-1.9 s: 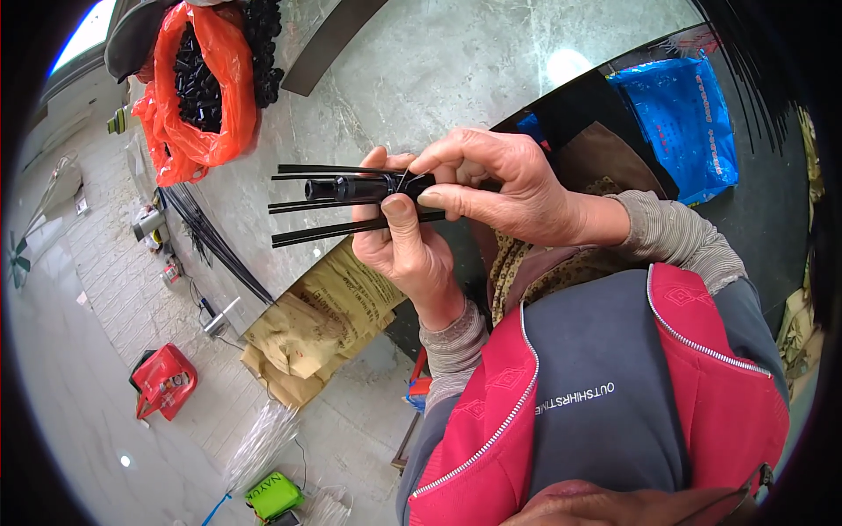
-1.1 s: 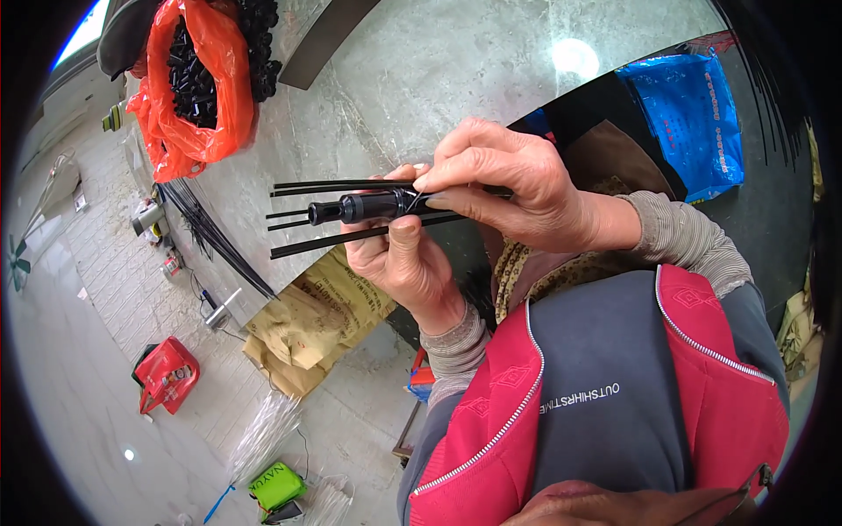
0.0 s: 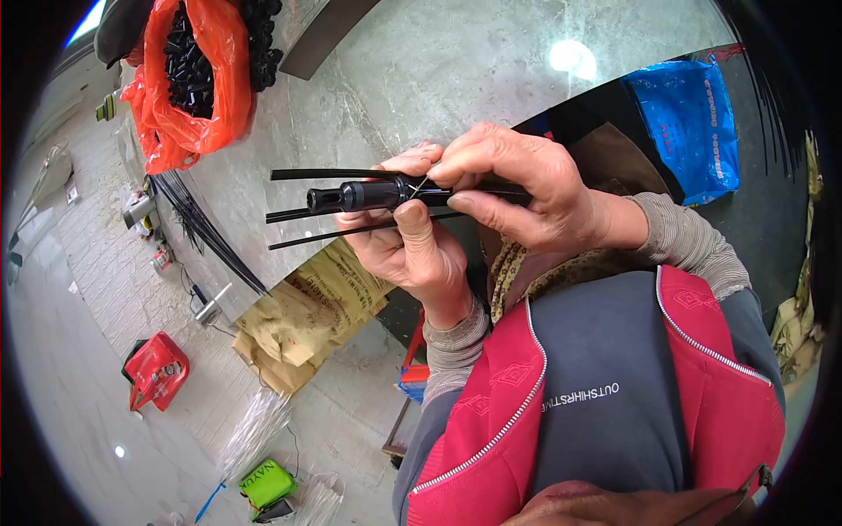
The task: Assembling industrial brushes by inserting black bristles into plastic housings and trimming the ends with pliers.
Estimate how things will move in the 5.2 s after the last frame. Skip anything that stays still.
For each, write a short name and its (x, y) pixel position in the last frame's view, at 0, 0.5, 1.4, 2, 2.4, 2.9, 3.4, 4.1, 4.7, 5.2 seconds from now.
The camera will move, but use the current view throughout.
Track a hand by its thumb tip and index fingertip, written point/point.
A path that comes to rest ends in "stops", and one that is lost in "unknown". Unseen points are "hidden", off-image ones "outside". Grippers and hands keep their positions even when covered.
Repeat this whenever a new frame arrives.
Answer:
black rod bundle wired to a plastic housing: (384, 195) (417, 214) (429, 213) (446, 227) (450, 222) (455, 222) (461, 224) (468, 228) (476, 232) (465, 223)
yellow-handled end-cutting pliers: hidden hidden hidden (593, 139) (582, 197) (584, 203) (588, 211) (599, 246) (605, 248) (596, 251)
left hand: (410, 199)/(373, 177) (448, 221)/(396, 195) (459, 227)/(426, 190) (489, 251)/(434, 210) (495, 234)/(440, 211) (501, 237)/(445, 216) (506, 242)/(448, 216) (514, 249)/(447, 214) (527, 256)/(457, 212) (517, 247)/(464, 184)
right hand: (463, 196)/(445, 177) (471, 191)/(463, 185) unknown

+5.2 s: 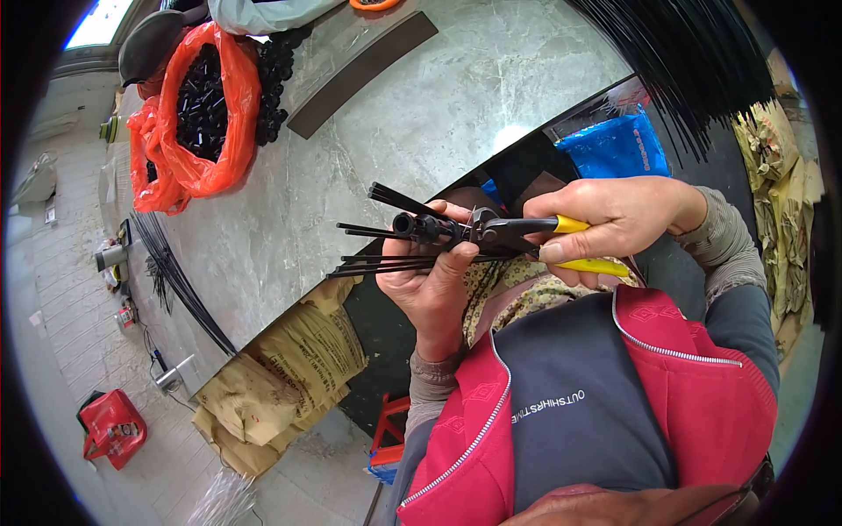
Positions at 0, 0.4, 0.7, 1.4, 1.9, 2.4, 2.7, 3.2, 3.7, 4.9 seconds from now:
black rod bundle wired to a plastic housing: (435, 231) (426, 225) (401, 230) (652, 174) (639, 173) (617, 176) hidden hidden hidden (404, 270)
yellow-handled end-cutting pliers: (537, 238) (526, 240) (482, 242) (654, 273) (632, 286) (630, 240) (629, 239) (630, 289) (628, 276) (512, 213)
left hand: (476, 244)/(433, 204) (461, 237)/(425, 199) (414, 215)/(396, 182) (668, 172)/(653, 130) (657, 160)/(641, 127) (633, 173)/(615, 131) unknown
right hand: (548, 257)/(549, 254) (534, 265)/(530, 254) (504, 276)/(493, 254) (640, 263)/(639, 268) (624, 287)/(620, 286) (622, 258)/(617, 233) (636, 241)/(627, 238) (633, 283)/(633, 282) (629, 282)/(630, 277) (495, 275)/(481, 224)

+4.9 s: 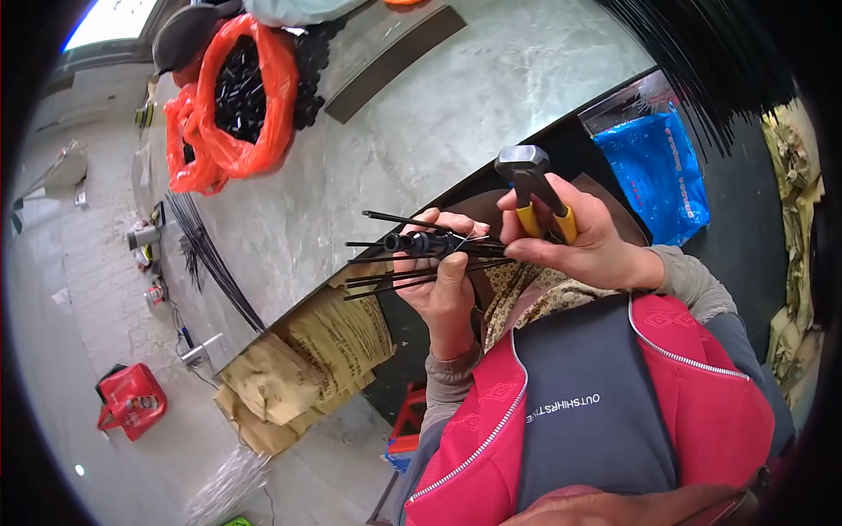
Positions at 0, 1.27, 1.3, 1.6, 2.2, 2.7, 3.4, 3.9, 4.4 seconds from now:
black rod bundle wired to a plastic housing: (432, 245) (472, 217) (471, 218) (471, 229) (473, 227) (481, 231) (478, 219) (477, 222) (475, 215)
yellow-handled end-cutting pliers: (537, 195) (556, 190) (556, 192) (551, 202) (546, 198) (549, 193) (545, 162) (532, 153) (535, 147)
left hand: (463, 254)/(432, 208) (510, 236)/(468, 199) (509, 237)/(467, 202) (496, 244)/(464, 217) (500, 241)/(459, 205) (498, 272)/(483, 167) (506, 233)/(474, 203) (504, 238)/(475, 206) (501, 230)/(472, 195)
right hand: (519, 255)/(507, 204) (512, 232)/(526, 173) (513, 233)/(528, 174) (511, 245)/(514, 186) (512, 243)/(515, 179) (520, 252)/(519, 183) (517, 242)/(513, 169) (510, 233)/(508, 169) (508, 227)/(508, 162)

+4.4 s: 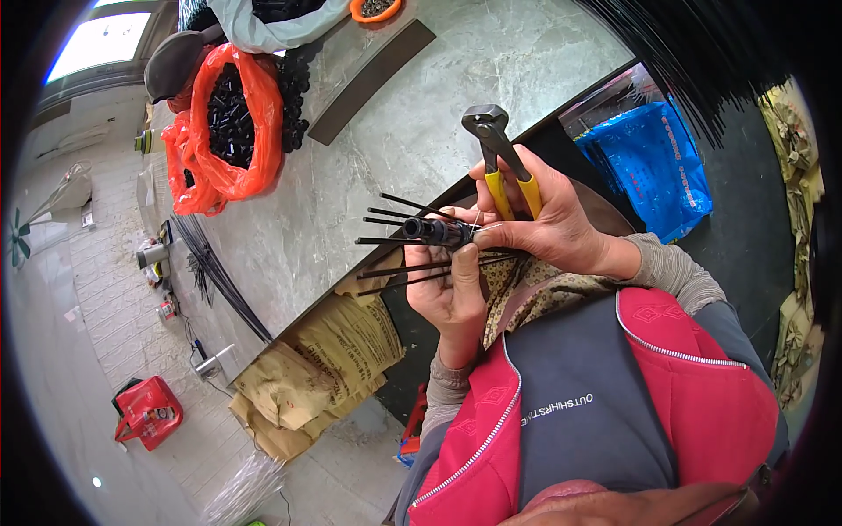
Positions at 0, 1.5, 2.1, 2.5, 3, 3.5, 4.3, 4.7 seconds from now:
black rod bundle wired to a plastic housing: (446, 233) (426, 243) (426, 247) (435, 246) (444, 246) (450, 240) (450, 237) (443, 241)
yellow-handled end-cutting pliers: (503, 160) (513, 181) (518, 233) (528, 216) (540, 228) (541, 228) (538, 223) (532, 226)
left hand: (472, 245)/(443, 213) (453, 244)/(426, 216) (452, 248)/(430, 215) (465, 254)/(441, 218) (472, 253)/(446, 217) (474, 245)/(444, 214) (471, 239)/(439, 212) (466, 241)/(437, 214)
right hand: (480, 242)/(476, 178) (496, 254)/(480, 204) (509, 281)/(495, 234) (550, 253)/(525, 217) (569, 261)/(544, 219) (575, 247)/(532, 207) (576, 241)/(540, 203) (563, 239)/(549, 208)

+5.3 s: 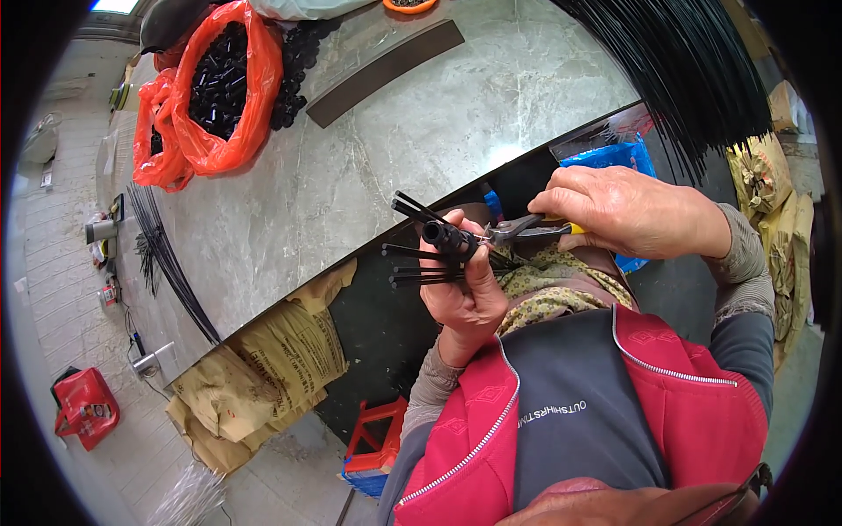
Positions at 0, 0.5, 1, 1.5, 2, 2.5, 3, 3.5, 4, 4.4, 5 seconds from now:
black rod bundle wired to a plastic housing: (454, 241) (456, 242) (460, 241) (455, 238) (442, 238) (458, 257) (452, 238) (468, 266) (468, 230) (477, 225) (459, 215)
yellow-handled end-cutting pliers: (543, 226) (544, 224) (544, 222) (541, 213) (533, 212) (540, 238) (539, 226) (544, 241) (561, 221) (562, 245) (539, 233)
left hand: (481, 245)/(451, 212) (486, 246)/(455, 213) (487, 245)/(458, 209) (482, 244)/(455, 209) (463, 243)/(433, 213) (477, 264)/(450, 222) (472, 248)/(441, 220) (497, 295)/(470, 244) (497, 254)/(458, 204) (501, 245)/(477, 206) (481, 228)/(464, 200)
right hand: (573, 246)/(544, 206) (571, 252)/(539, 214) (576, 247)/(534, 206) (570, 210)/(546, 177) (567, 209)/(547, 175) (575, 265)/(564, 232) (584, 244)/(564, 200) (585, 291)/(580, 257) (587, 228)/(570, 178) (589, 291)/(573, 243) (571, 275)/(549, 227)

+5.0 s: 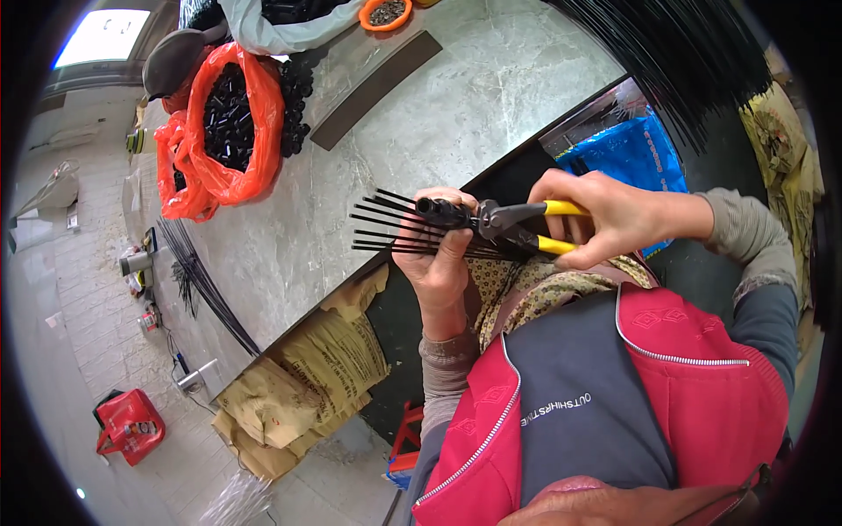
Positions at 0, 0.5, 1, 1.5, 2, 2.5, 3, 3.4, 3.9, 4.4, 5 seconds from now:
black rod bundle wired to a plastic housing: (450, 218) (456, 207) (461, 205) (456, 198) (452, 194) (445, 194) (449, 198) (451, 197) (451, 196) (454, 193) (446, 203)
yellow-handled end-cutting pliers: (534, 225) (543, 215) (551, 217) (544, 216) (541, 210) (537, 201) (530, 203) (530, 203) (530, 203) (535, 199) (510, 199)
left hand: (471, 227)/(454, 203) (481, 221)/(450, 189) (479, 221)/(463, 188) (477, 213)/(460, 183) (471, 210)/(456, 179) (468, 208)/(444, 177) (476, 210)/(446, 182) (480, 209)/(447, 184) (479, 206)/(449, 186) (483, 205)/(450, 183) (460, 202)/(432, 179)
right hand: (570, 262)/(543, 218) (568, 238)/(545, 197) (570, 240)/(532, 207) (559, 244)/(538, 217) (549, 245)/(535, 221) (551, 231)/(527, 199) (543, 226)/(510, 175) (541, 226)/(511, 175) (540, 226)/(514, 177) (539, 227)/(520, 183) (525, 229)/(518, 194)

